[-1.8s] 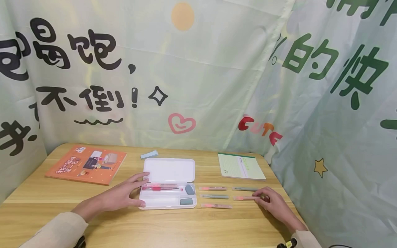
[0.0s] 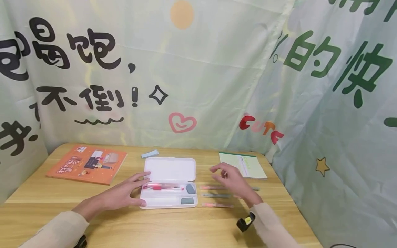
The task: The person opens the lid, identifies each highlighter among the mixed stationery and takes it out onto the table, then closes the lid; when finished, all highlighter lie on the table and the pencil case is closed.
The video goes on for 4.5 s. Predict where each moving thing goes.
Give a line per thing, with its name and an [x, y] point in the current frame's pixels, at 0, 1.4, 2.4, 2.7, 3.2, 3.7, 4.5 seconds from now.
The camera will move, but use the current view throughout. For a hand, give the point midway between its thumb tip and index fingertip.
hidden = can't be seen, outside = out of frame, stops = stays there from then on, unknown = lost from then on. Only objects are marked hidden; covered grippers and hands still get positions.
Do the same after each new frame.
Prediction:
pink highlighter: [165, 186] [167, 191] [226, 184] [247, 196] [251, 208] stops
right hand: [214, 175] [179, 193] [239, 185] [258, 195] [263, 208] stops

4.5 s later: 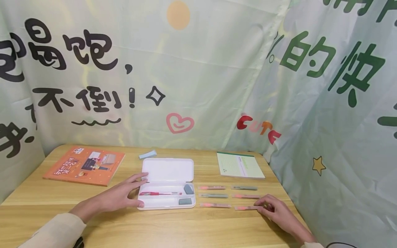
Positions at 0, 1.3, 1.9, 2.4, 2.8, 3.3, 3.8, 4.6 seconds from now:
right hand: [259, 208] [260, 204] [231, 185] [200, 179] [191, 180] [194, 170] [195, 174] [187, 195]

